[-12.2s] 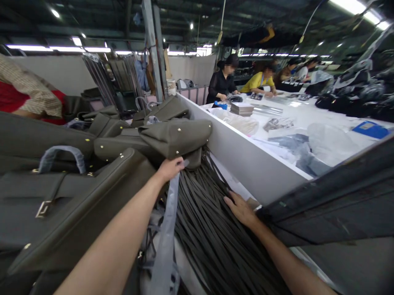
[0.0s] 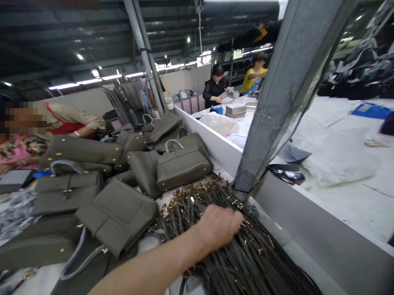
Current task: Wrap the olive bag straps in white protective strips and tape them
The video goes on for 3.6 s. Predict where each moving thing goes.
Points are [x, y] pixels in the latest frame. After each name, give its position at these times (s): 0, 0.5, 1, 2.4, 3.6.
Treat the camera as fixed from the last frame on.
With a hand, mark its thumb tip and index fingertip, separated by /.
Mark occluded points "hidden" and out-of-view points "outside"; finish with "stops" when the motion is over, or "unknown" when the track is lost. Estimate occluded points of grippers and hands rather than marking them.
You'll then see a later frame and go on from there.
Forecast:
olive handbag with gold studs: [183, 167] [184, 170] [174, 160] stops
olive handbag: [144, 170] [144, 170] [140, 166] [132, 165] [136, 164]
bunch of white-wrapped straps: hidden hidden hidden [162, 180] [168, 175]
left hand: [229, 222]/[229, 219] [180, 200]/[186, 193] [150, 176]/[157, 174] [122, 172]/[130, 166] [121, 174]/[129, 167]

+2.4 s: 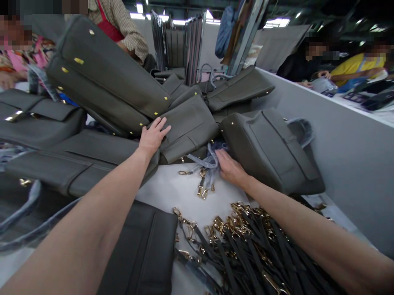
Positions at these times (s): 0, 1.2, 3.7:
olive handbag: [185, 129] [187, 130] [206, 189]
bunch of white-wrapped straps: [206, 166] [235, 168] [213, 286]
right hand: [222, 167]/[213, 148] [233, 169]/[241, 174] unknown

